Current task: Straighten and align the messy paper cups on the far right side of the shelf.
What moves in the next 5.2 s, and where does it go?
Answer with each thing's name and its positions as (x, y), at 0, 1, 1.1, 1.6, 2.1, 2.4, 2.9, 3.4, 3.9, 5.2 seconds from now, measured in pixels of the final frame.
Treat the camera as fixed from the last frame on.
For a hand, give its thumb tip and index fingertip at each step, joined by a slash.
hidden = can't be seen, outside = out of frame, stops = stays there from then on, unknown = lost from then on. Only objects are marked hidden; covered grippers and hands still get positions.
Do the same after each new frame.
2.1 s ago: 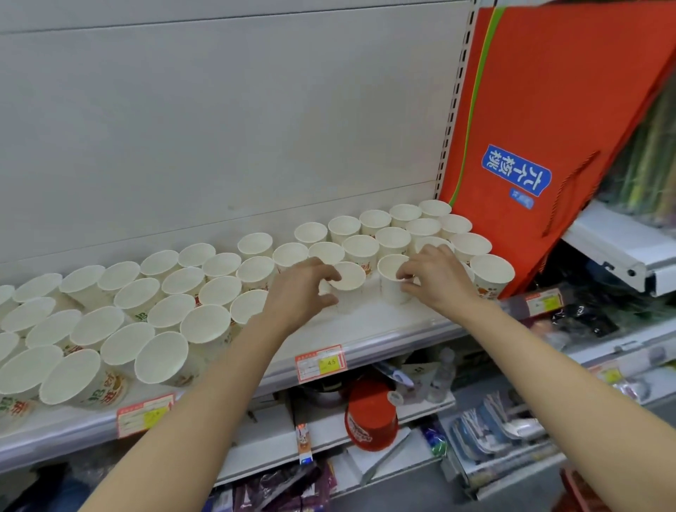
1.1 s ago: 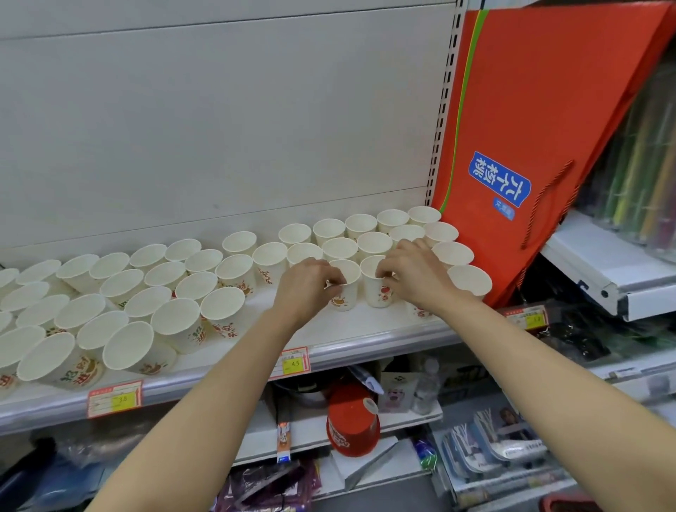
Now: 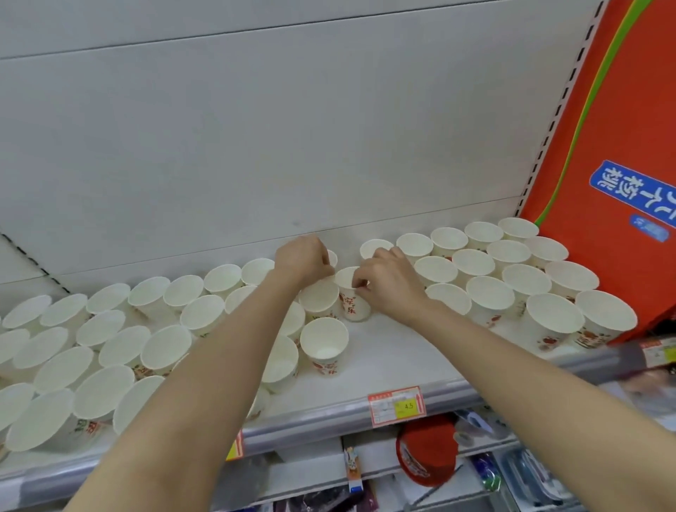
white printed paper cup: (328, 261) (416, 331) (426, 339) (459, 345) (465, 344) (471, 343) (464, 349) stops
white printed paper cup: (352, 292) (514, 329) (517, 332) (512, 336) (507, 333) (512, 337) (514, 330) stops
white printed paper cup: (319, 300) (319, 300) (319, 300) (319, 300) (319, 300) (319, 300) (319, 300) (319, 300) (340, 274) (346, 274)
white printed paper cup: (324, 344) (324, 344) (324, 344) (324, 344) (324, 344) (324, 344) (324, 344) (328, 344) (336, 336) (397, 320)
left hand: (329, 269)/(324, 270) (414, 323)/(417, 323) (427, 329)/(428, 332) (466, 355)/(455, 337) (461, 349)/(457, 346) (468, 348)/(464, 346) (432, 330)/(428, 320) (331, 354)/(324, 340) (325, 336)/(330, 335) (297, 293)/(295, 285)
right hand: (363, 282)/(358, 287) (541, 330)/(541, 323) (536, 337)/(539, 331) (539, 338)/(537, 339) (537, 339)/(534, 337) (520, 348)/(520, 344) (503, 332)/(505, 329) (363, 317)/(351, 304) (362, 280)/(357, 281) (414, 325)/(408, 321)

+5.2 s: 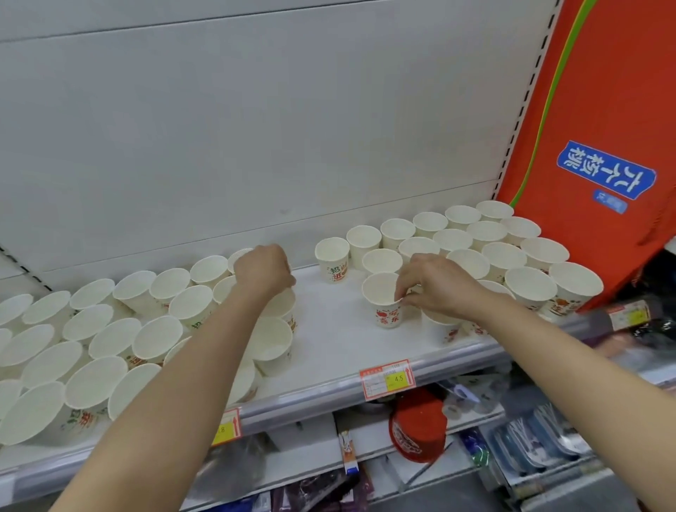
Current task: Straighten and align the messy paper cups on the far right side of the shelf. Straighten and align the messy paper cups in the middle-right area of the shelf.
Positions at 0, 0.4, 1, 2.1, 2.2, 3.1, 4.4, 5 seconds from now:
white printed paper cup: hidden (312, 256) (407, 334) (408, 330) (409, 330) hidden (399, 322) (399, 322)
white printed paper cup: (280, 306) (280, 306) (280, 306) (280, 306) (280, 306) (280, 306) (265, 306) (273, 270)
white printed paper cup: (270, 344) (270, 344) (270, 344) (280, 353) (289, 351) (329, 332) (220, 278) (220, 278)
left hand: (287, 279)/(284, 272) (309, 254)/(308, 257) (419, 334)/(408, 330) (290, 353)/(278, 350) (292, 349)/(285, 352) (315, 264)/(317, 250) (235, 255)/(237, 255) (258, 265)/(256, 265)
right hand: (401, 302)/(395, 299) (392, 312)/(389, 302) (418, 330)/(414, 320) (419, 336)/(416, 329) (420, 336)/(418, 331) (339, 332)/(348, 319) (291, 313)/(290, 303) (301, 266)/(296, 272)

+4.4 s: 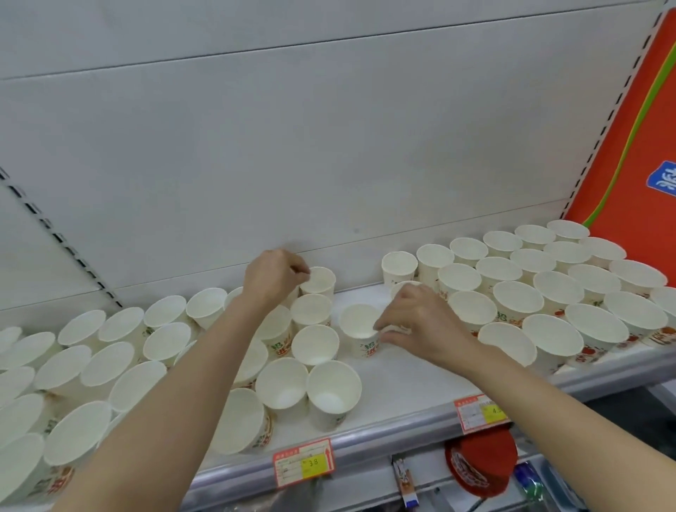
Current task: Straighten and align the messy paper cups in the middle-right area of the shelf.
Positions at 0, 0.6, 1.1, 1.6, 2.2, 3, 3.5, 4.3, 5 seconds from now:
white printed paper cup: (318, 283) (328, 281) (339, 289) (332, 282) stops
white printed paper cup: (360, 329) (358, 289) (369, 276) stops
white printed paper cup: (405, 289) (405, 289) (421, 309) (429, 301) (424, 292) stops
white printed paper cup: (334, 393) (334, 393) (334, 393) (334, 393) (336, 395) (380, 314) (376, 307) (379, 297) (379, 297)
white printed paper cup: (312, 311) (312, 311) (312, 311) (312, 311) (284, 339) (340, 314) (344, 314) (338, 310) (338, 310)
white printed paper cup: (316, 346) (316, 346) (316, 346) (316, 346) (316, 346) (316, 346) (316, 346) (375, 356) (435, 341)
white printed paper cup: (282, 385) (282, 385) (282, 385) (282, 385) (282, 385) (282, 385) (282, 385) (324, 387) (383, 348)
left hand: (308, 273)/(309, 273) (330, 284)/(327, 283) (346, 285)/(341, 285) (327, 288)/(322, 287) (331, 308)/(317, 309) (343, 312)/(338, 315) (337, 311)/(335, 306) (325, 387)/(321, 388) (386, 351)/(381, 344)
right hand: (378, 336)/(376, 326) (376, 286)/(371, 291) (396, 290)/(401, 283) (429, 302)/(432, 301) (349, 408)/(343, 386) (388, 309)/(386, 313) (376, 315)/(375, 307) (383, 364)/(387, 361) (443, 337)/(438, 333)

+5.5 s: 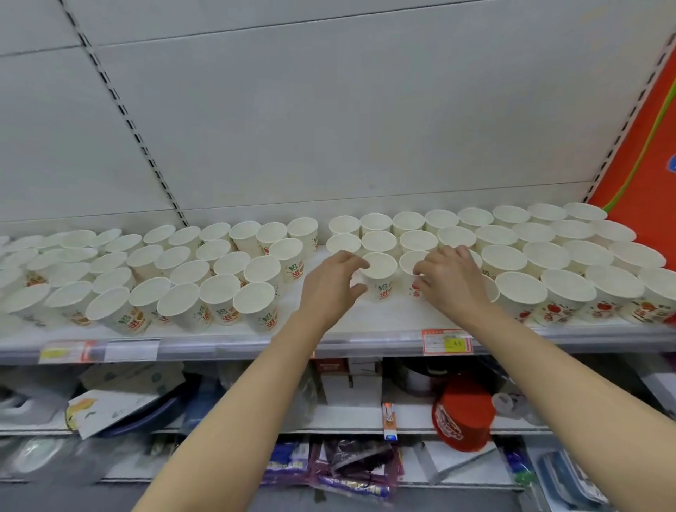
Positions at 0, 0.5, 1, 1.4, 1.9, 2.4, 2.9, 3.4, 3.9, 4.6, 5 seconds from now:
white printed paper cup: (257, 305) (256, 302) (237, 297) (310, 289) (378, 297) (390, 301) (384, 295) stops
white printed paper cup: (263, 272) (263, 272) (270, 272) (362, 281) (425, 299) (430, 301) (423, 299) (425, 296) hidden hidden hidden
white printed paper cup: (287, 257) (287, 257) (287, 257) (287, 257) (287, 257) (287, 257) (287, 257) (287, 257) (289, 263) (334, 265) (335, 266)
white printed paper cup: (272, 236) (272, 236) (272, 236) (272, 236) (272, 236) (272, 236) (272, 236) (272, 236) (274, 244) (315, 236) (265, 236)
left hand: (362, 285)/(363, 267) (255, 318)/(250, 314) (228, 307)/(225, 307) (307, 296)/(302, 296) (374, 306)/(369, 305) (386, 309)/(382, 306) (372, 309)/(370, 286) (242, 263)/(245, 264) (279, 231)/(284, 226) (304, 238)/(311, 229) (241, 281)/(222, 280)
right hand: (422, 282)/(423, 279) (327, 281)/(327, 277) (280, 287)/(281, 284) (378, 286)/(381, 285) (434, 304)/(436, 304) (439, 308)/(439, 307) (420, 296)/(421, 291) (315, 272)/(312, 265) (298, 279)/(298, 275) (340, 290)/(341, 285) (293, 257)/(291, 251)

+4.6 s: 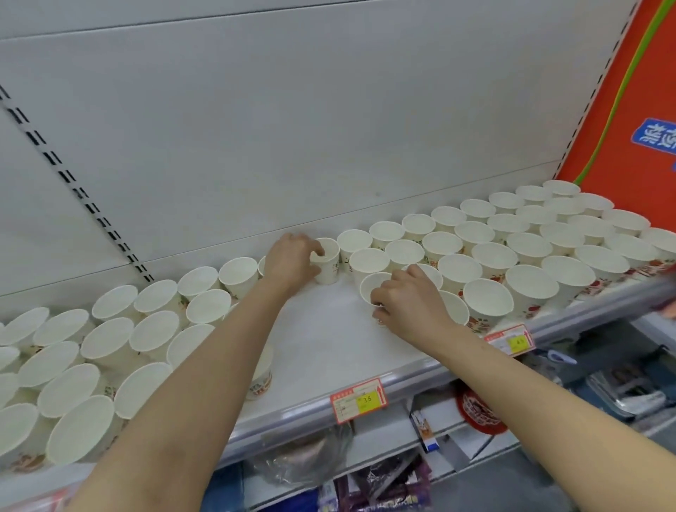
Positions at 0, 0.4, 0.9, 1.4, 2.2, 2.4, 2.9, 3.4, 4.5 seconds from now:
white printed paper cup: (324, 260) (278, 274) (282, 277) (351, 271) (399, 338) (407, 343) (416, 342) (409, 345) (409, 345)
white printed paper cup: (260, 373) (260, 373) (253, 356) (315, 300) (325, 281) stops
white printed paper cup: hidden hidden hidden (193, 395) (193, 395) (193, 395) (193, 395) (193, 395) (333, 327)
left hand: (314, 264)/(319, 252) (280, 341)/(252, 346) (260, 368)/(254, 368) (306, 298)/(308, 299) (371, 342)/(376, 320) (382, 351)/(388, 344) (399, 343)/(396, 333) (268, 357)/(260, 347) (267, 321)/(267, 318)
right hand: (383, 317)/(388, 311) (318, 291)/(314, 285) (299, 273)/(293, 279) (362, 267)/(364, 266) (407, 334)/(406, 330) (417, 337)/(415, 336) (420, 339)/(422, 339) (361, 325)/(363, 322) (351, 332)/(350, 331)

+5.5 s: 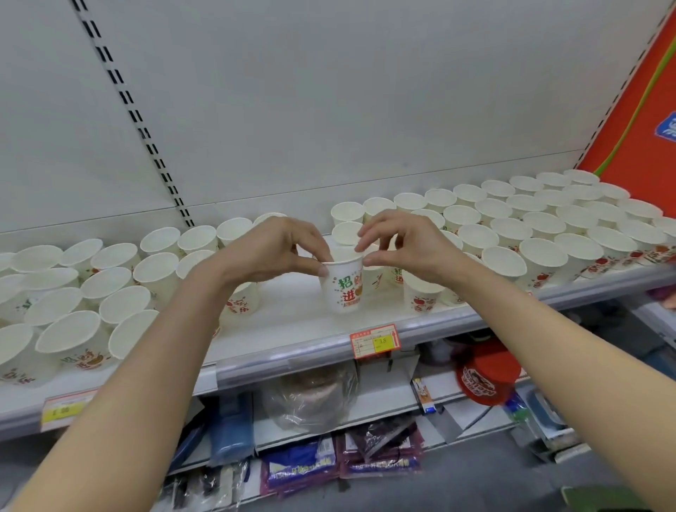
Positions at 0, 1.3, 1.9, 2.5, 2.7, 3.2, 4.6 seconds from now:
white printed paper cup: (343, 279) (379, 285) (376, 291) (375, 293) (375, 294) (377, 294) (387, 298)
white printed paper cup: (372, 274) (368, 252) (367, 257) stops
white printed paper cup: (272, 229) (272, 229) (272, 229) (272, 229) (272, 229) hidden (308, 226)
white printed paper cup: (235, 231) (235, 231) (235, 231) (235, 231) (235, 231) (235, 231) (280, 226)
left hand: (330, 273)/(336, 265) (358, 266)/(363, 265) (350, 241)/(347, 227) (341, 237)/(351, 236) (345, 236)/(353, 238) (295, 227)/(301, 222) (264, 231)/(270, 231)
right hand: (363, 265)/(362, 253) (408, 278)/(410, 287) (389, 302)/(392, 299) (390, 301)/(390, 296) (387, 302)/(387, 298) (373, 276)/(376, 273) (302, 226)/(306, 225)

